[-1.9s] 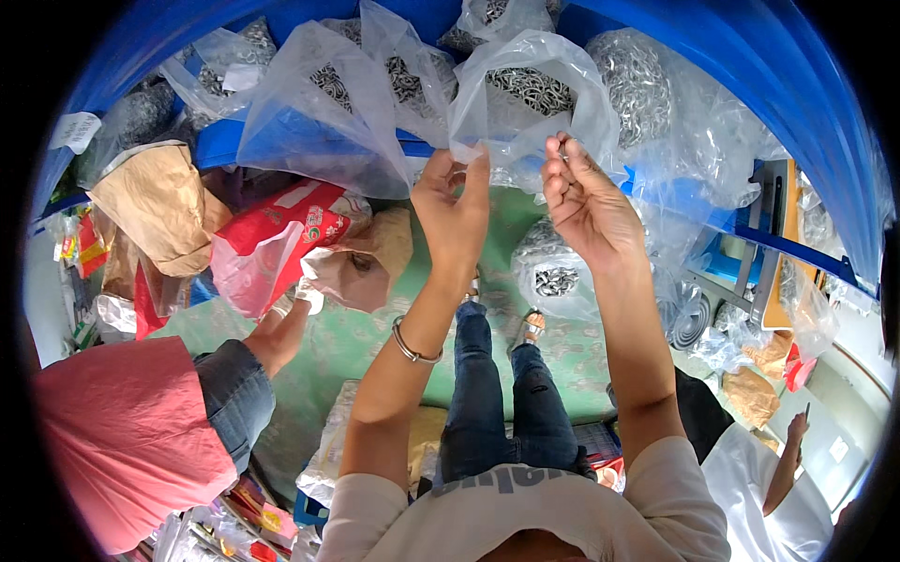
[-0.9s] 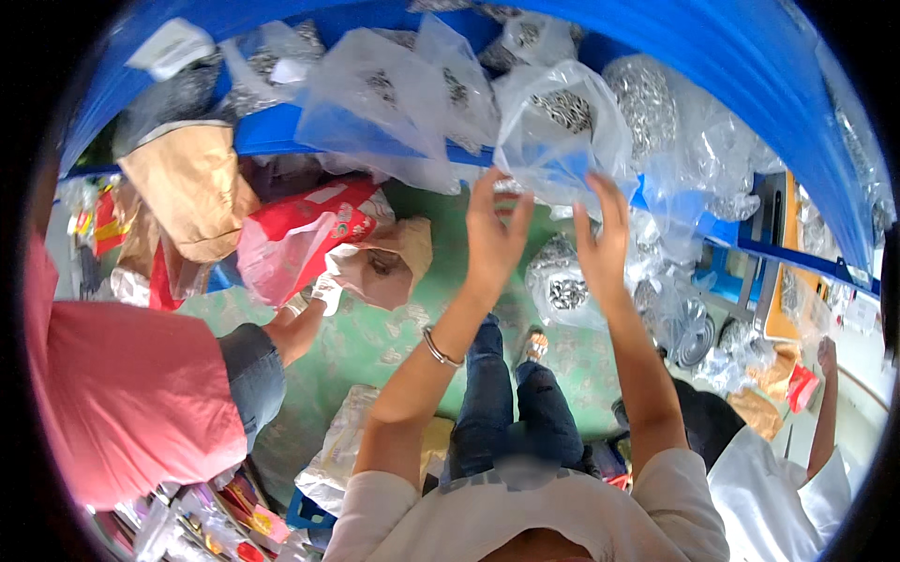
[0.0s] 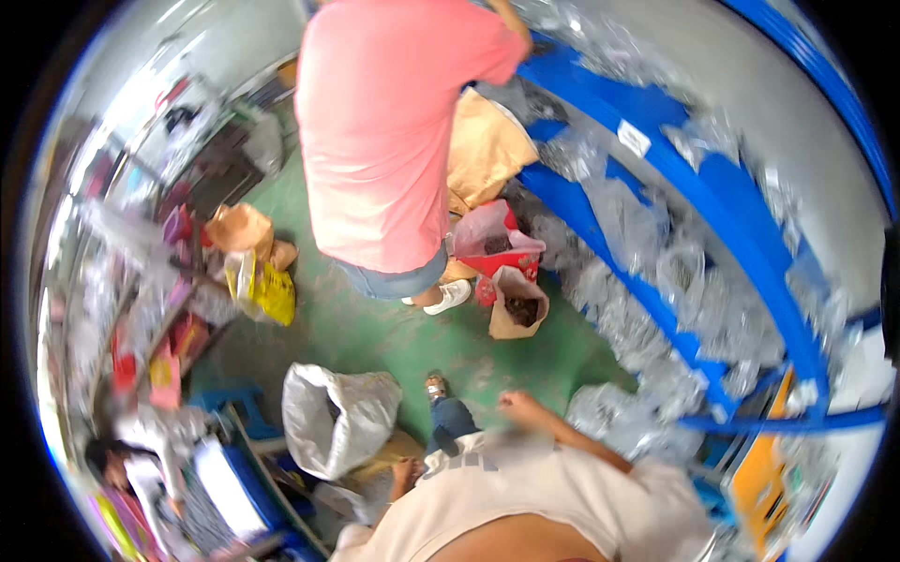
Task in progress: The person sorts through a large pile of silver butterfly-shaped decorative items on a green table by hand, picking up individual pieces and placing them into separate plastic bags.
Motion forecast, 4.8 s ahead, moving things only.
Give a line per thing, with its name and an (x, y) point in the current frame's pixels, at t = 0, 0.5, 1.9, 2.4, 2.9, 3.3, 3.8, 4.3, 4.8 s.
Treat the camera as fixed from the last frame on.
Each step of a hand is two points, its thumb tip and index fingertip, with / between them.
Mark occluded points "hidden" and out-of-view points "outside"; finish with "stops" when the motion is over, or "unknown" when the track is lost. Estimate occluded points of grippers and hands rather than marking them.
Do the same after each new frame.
left hand: (410, 457)/(413, 457) (336, 409)/(339, 410) (249, 272)/(252, 273) (239, 256)/(243, 258) (213, 223)/(216, 224) (185, 206)/(187, 207) (169, 208)/(171, 210) (151, 216)/(148, 215) (147, 221)/(144, 220)
right hand: (497, 409)/(496, 403) (426, 364)/(429, 362) (369, 290)/(371, 296) (313, 178)/(315, 181) (247, 164)/(248, 166) (204, 177)/(205, 179) (174, 190)/(172, 189) (161, 195)/(161, 193) (160, 197)/(161, 191)

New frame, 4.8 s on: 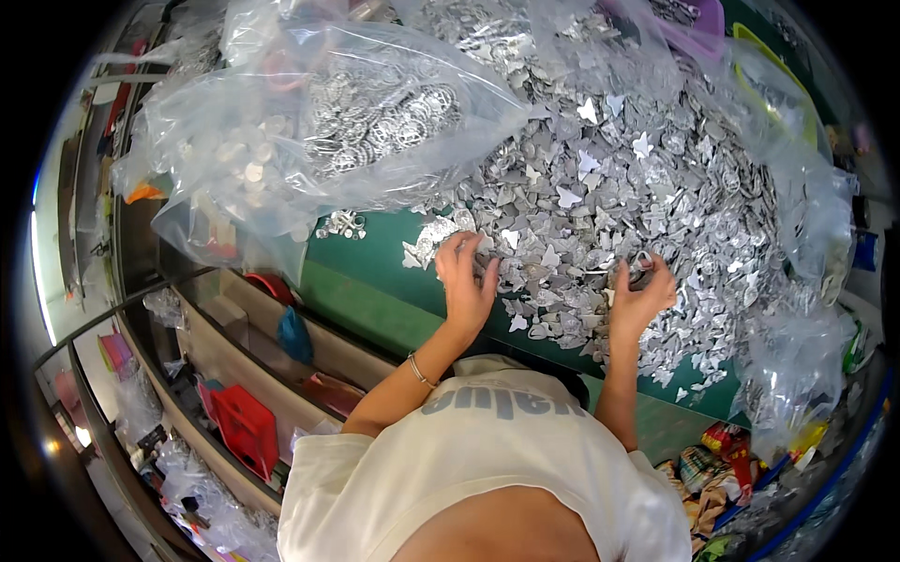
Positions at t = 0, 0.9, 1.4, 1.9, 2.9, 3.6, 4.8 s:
left hand: (494, 264)/(482, 237) (461, 242)/(463, 237) (451, 237)/(467, 226) (470, 253)/(486, 245) (614, 322)/(624, 314) (595, 310)/(604, 303) (567, 323)/(582, 327)
right hand: (626, 264)/(653, 254) (601, 286)/(604, 273) (598, 271)/(596, 261) (655, 253)/(669, 241) (742, 423)/(742, 416) (761, 412)/(762, 409) (737, 369)/(733, 362)

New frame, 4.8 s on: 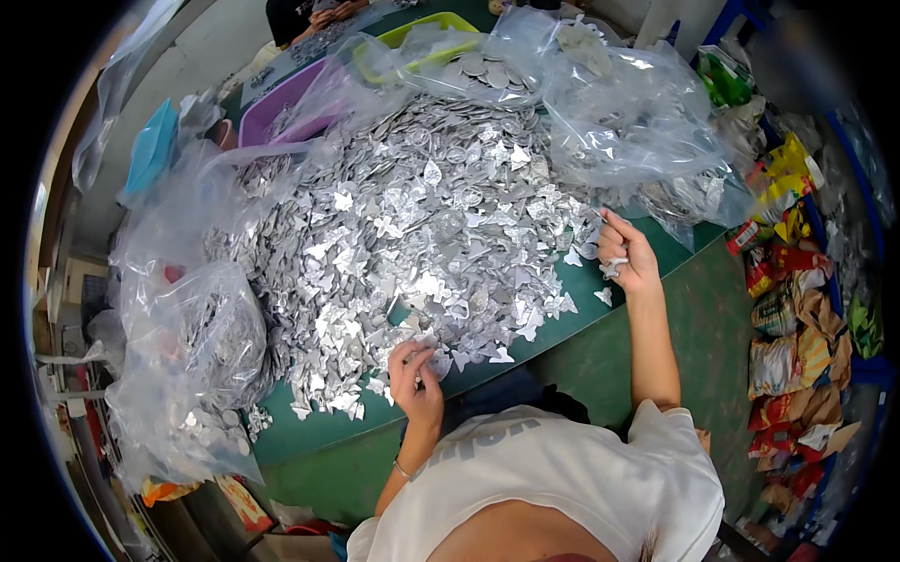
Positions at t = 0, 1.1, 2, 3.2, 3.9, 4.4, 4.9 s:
crumpled clear bag of silver pieces: (626, 119) (626, 119) (626, 119) (599, 114) (627, 124) stops
left hand: (422, 362)/(429, 353) (419, 345)/(410, 321) (444, 327)/(466, 316) (430, 359)/(431, 346) (428, 335)/(414, 312) (519, 319)/(532, 297) (518, 288)/(532, 266)
right hand: (611, 214)/(600, 215) (492, 243)/(490, 238) (470, 273)/(462, 287) (695, 76)/(693, 79) (565, 256)/(555, 241) (559, 259)/(558, 253) (588, 243)/(585, 237)

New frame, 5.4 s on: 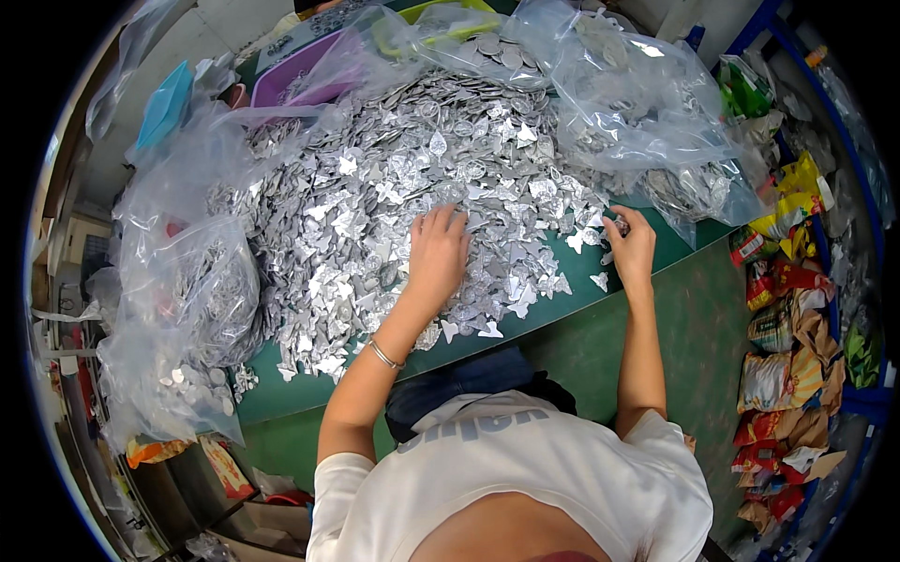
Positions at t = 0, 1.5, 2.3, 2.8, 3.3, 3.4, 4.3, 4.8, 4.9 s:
handful of small silver pieces: (620, 225) (526, 216) (441, 336) (409, 369) (390, 385) (384, 392) (356, 409) (357, 391) (358, 381)
left hand: (467, 238)/(466, 217) (427, 230)/(424, 219) (424, 319)/(444, 312) (391, 332)/(404, 332) (366, 361)/(380, 367) (363, 369)/(378, 375) (343, 388)/(348, 384) (334, 370)/(339, 352) (336, 363)/(342, 346)
right hand: (608, 220)/(613, 212) (524, 178)/(526, 197) (420, 346)/(423, 327) (411, 372)/(390, 351) (366, 333)/(345, 314) (374, 319)/(357, 306) (362, 325)/(348, 316) (364, 339)/(361, 321) (356, 352)/(351, 340)

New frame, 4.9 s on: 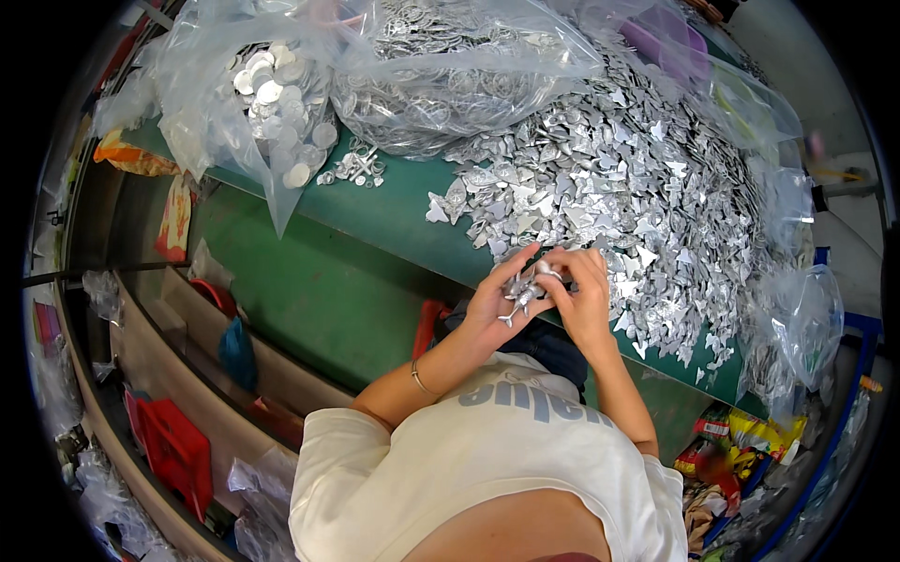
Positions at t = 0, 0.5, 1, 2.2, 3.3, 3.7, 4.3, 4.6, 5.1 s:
handful of small silver pieces: (522, 294) (514, 301) (534, 275) (533, 232) (498, 246) (513, 267) (540, 289) (569, 286) (545, 229)
left hand: (520, 259)/(534, 248) (509, 263)/(531, 268) (535, 241)/(547, 230) (534, 196)/(542, 210) (500, 205)/(505, 216) (514, 228)/(518, 241) (547, 252)/(548, 264) (578, 249)/(578, 263) (549, 189)/(550, 202)
right hand: (552, 271)/(560, 257) (547, 248)/(544, 220) (576, 165)/(585, 165) (553, 134)/(560, 128) (659, 182)/(659, 184) (849, 381)/(848, 379) (834, 354)/(835, 350) (759, 326)/(763, 322) (657, 321)/(655, 314)

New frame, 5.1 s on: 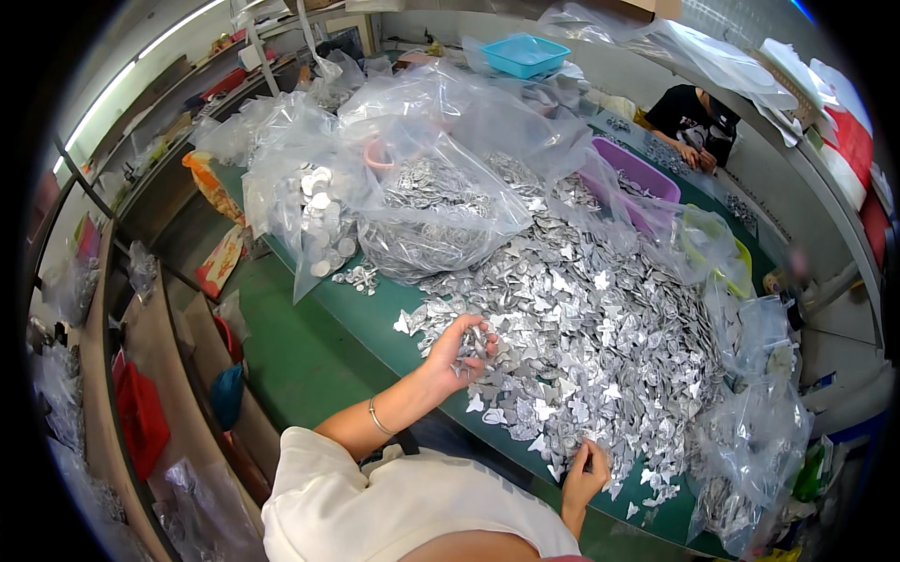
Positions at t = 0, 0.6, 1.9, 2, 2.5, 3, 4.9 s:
handful of small silver pieces: (471, 347) (557, 336) hidden hidden hidden hidden hidden
left hand: (478, 316)/(479, 327) (575, 306)/(577, 317) (706, 226)/(698, 229) (692, 231)/(691, 229) (571, 375)/(585, 371) (562, 403)/(584, 390) (506, 391)/(518, 362)
right hand: (585, 447)/(584, 440) (611, 463)/(614, 456) (615, 468)/(616, 466) (614, 468)/(616, 466) (618, 449)/(625, 441) (624, 437)/(633, 428) (805, 459)/(807, 454)

